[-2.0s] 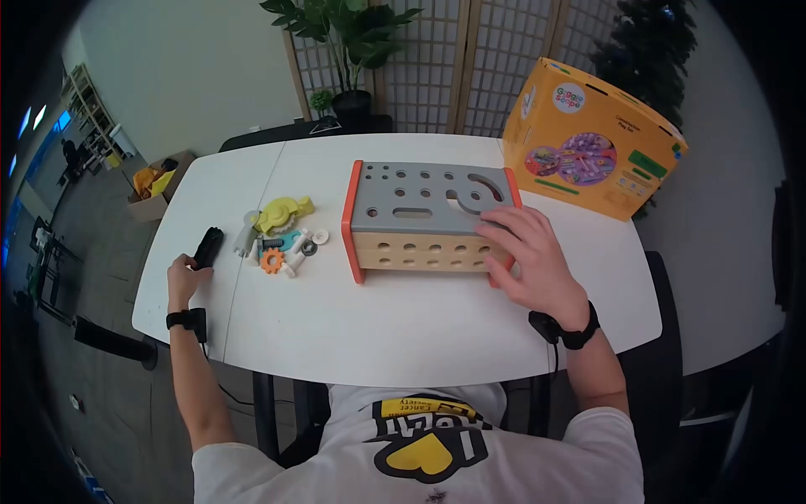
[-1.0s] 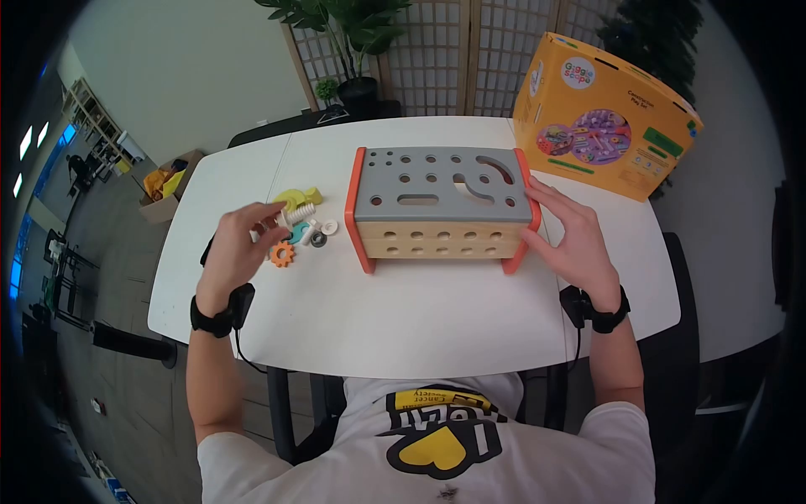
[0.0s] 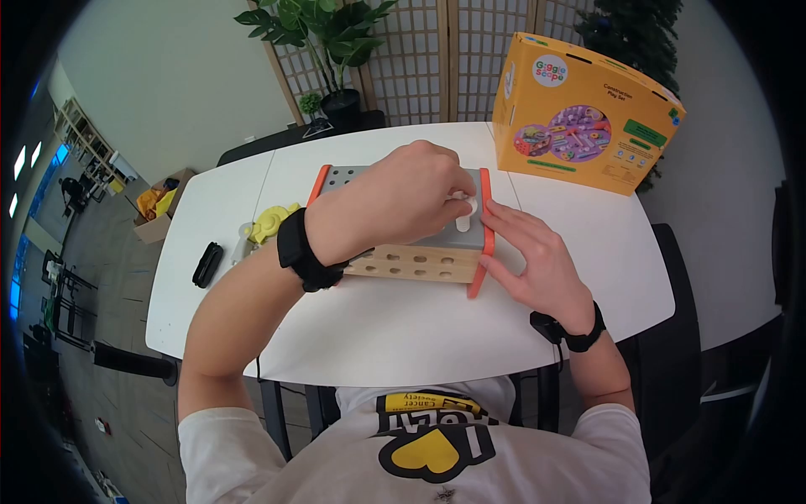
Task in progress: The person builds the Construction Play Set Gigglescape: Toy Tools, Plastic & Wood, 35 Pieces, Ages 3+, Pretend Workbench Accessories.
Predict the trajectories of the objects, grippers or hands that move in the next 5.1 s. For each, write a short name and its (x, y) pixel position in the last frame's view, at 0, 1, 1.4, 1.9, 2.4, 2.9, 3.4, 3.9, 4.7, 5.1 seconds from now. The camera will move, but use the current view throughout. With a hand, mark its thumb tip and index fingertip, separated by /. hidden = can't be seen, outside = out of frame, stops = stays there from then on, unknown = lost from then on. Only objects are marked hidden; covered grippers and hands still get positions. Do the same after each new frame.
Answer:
left hand: (460, 207)/(464, 199) (459, 216)/(466, 210) (470, 210)/(468, 198) (466, 214)/(475, 215) (448, 219)/(462, 219) (462, 218)/(464, 211) (475, 203)/(466, 200) (442, 220)/(464, 225) (467, 217)/(477, 211) (453, 220)/(470, 218)

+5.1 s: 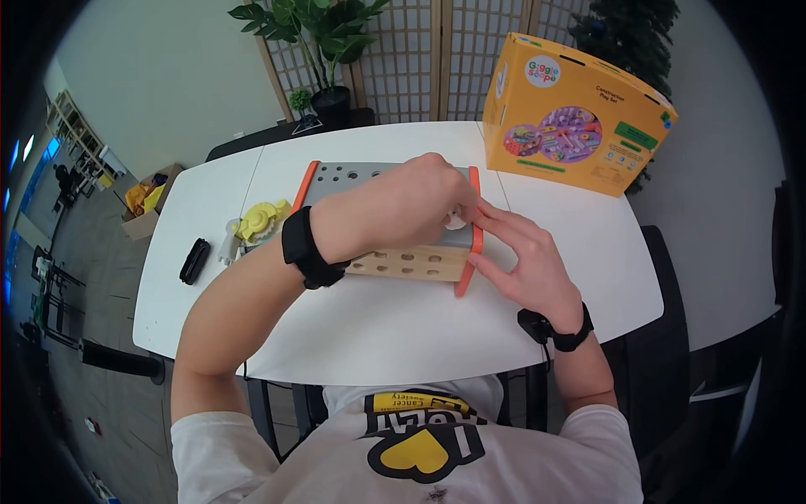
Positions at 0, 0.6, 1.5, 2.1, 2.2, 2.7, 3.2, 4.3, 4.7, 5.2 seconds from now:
white toy bolt: (455, 220) (457, 222) hidden hidden hidden hidden hidden hidden (435, 235) (435, 235)
left hand: (446, 215)/(463, 214) (455, 223)/(450, 220) (469, 207)/(460, 204) (460, 211)/(458, 208) (448, 219)/(443, 212) (452, 213)/(453, 205) (443, 228)/(456, 228) (440, 230)/(455, 223) (420, 233)/(425, 213) (293, 231)/(289, 213)

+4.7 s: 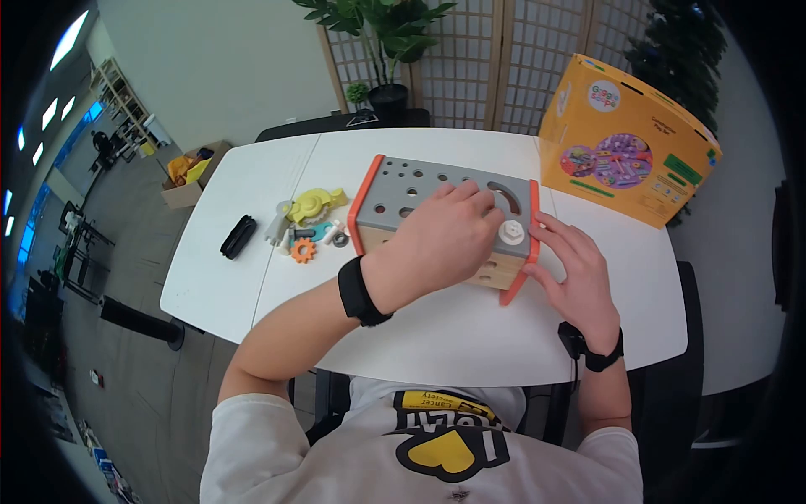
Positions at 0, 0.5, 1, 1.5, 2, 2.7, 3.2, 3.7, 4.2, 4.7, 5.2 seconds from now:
wooden toy toolbox workbench: (446, 220) (446, 220) (446, 220) (446, 220) (446, 220) (450, 231) (459, 238) (466, 242) (462, 242) (465, 255) (463, 239)
gray toy bolt: (302, 233) (301, 233) (301, 232) (295, 223) (407, 270) (462, 276) (490, 281) stops
left hand: (483, 239)/(490, 220) (356, 219)/(355, 201) (293, 240)/(290, 230) (292, 232)/(291, 215) (399, 290)/(403, 271) (460, 291)/(449, 273) (446, 316)/(446, 286) (394, 303)/(421, 288) (371, 291)/(401, 253) (376, 258)/(390, 222) (380, 251)/(392, 244)
right hand: (529, 269)/(536, 232) (534, 278)/(543, 238) (536, 277)/(544, 240) (538, 277)/(546, 242) (528, 286)/(539, 249) (522, 288)/(538, 251) (545, 278)/(549, 241) (553, 269)/(547, 279) (552, 264)/(546, 223) (548, 252)/(541, 209) (543, 200)/(539, 189)

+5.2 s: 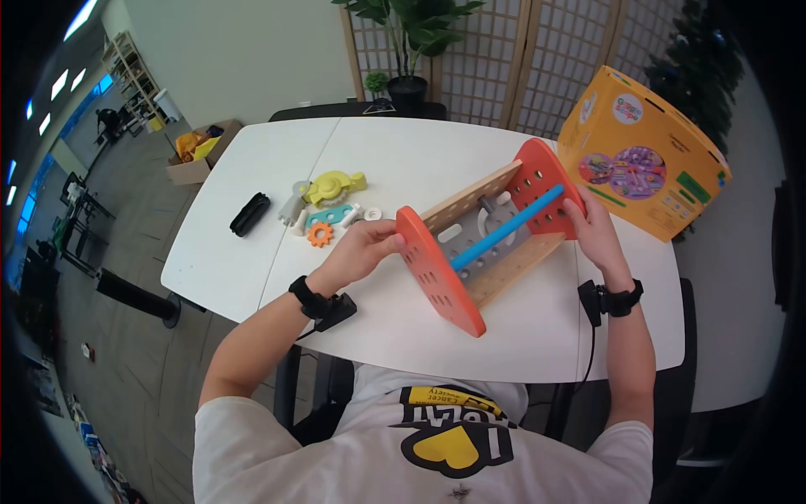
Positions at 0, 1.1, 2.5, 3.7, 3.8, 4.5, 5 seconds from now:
wooden toy toolbox workbench: (486, 233) (505, 255) stops
gray toy bolt: (486, 205) (486, 205) hidden (475, 239) (477, 239) stops
gray toy nut: hidden (361, 227) (508, 194) (484, 241) stops
left hand: (406, 238)/(416, 231) (357, 238)/(354, 229) (499, 215)/(490, 198) (471, 228)/(449, 241) stops
right hand: (566, 201)/(562, 191) (537, 183)/(527, 170) (510, 190)/(510, 180) (476, 231)/(491, 237) (479, 230)/(492, 237) (481, 231)/(488, 235) (489, 236)/(487, 244)

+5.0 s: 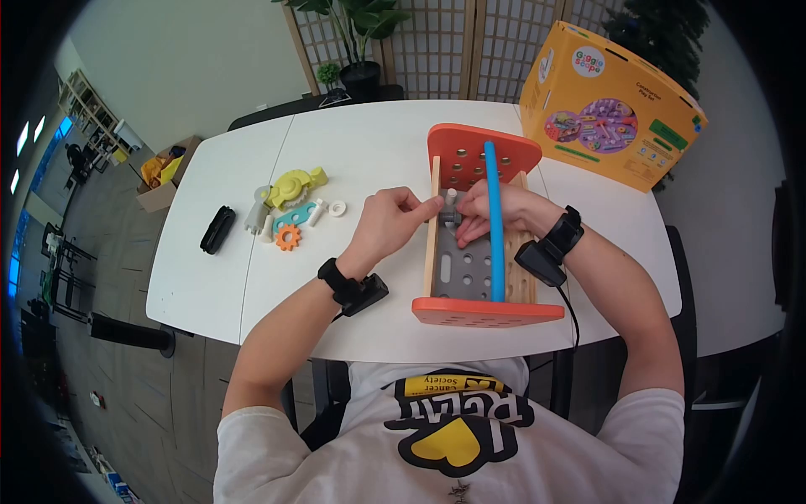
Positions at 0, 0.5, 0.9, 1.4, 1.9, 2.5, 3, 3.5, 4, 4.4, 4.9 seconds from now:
right hand: (458, 211)/(458, 219) (453, 211)/(458, 227) (444, 203)/(454, 217) (443, 210)/(454, 213) (445, 197)/(457, 219) (446, 197)/(458, 220) (448, 201)/(455, 223) (449, 209)/(456, 226) stops

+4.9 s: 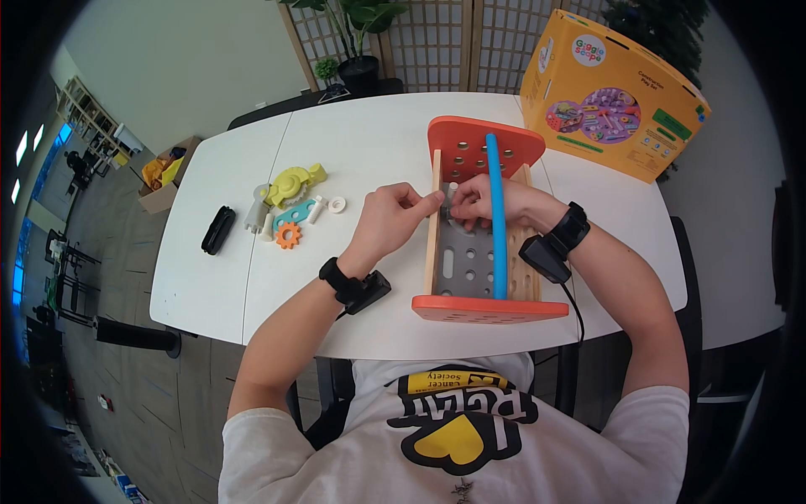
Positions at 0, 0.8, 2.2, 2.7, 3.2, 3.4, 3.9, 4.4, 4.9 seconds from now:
wooden toy toolbox workbench: (484, 224) (484, 224) (484, 224) (484, 224) (484, 224) (484, 224) (484, 224) (484, 224) (468, 217)
left hand: (440, 198)/(417, 217) (440, 197)/(417, 218) (440, 197)/(416, 218) (442, 196)/(417, 219) (442, 196)/(417, 218) (440, 196)/(417, 217) (440, 196)/(417, 217) (438, 249)/(428, 224) (383, 262)/(383, 232)
right hand: (449, 206)/(453, 217) (450, 203)/(455, 215) (447, 204)/(455, 220) (445, 206)/(454, 218) (444, 204)/(453, 227) (445, 199)/(451, 221) (444, 208)/(448, 223) (512, 163)/(505, 154) (542, 140)/(539, 134)

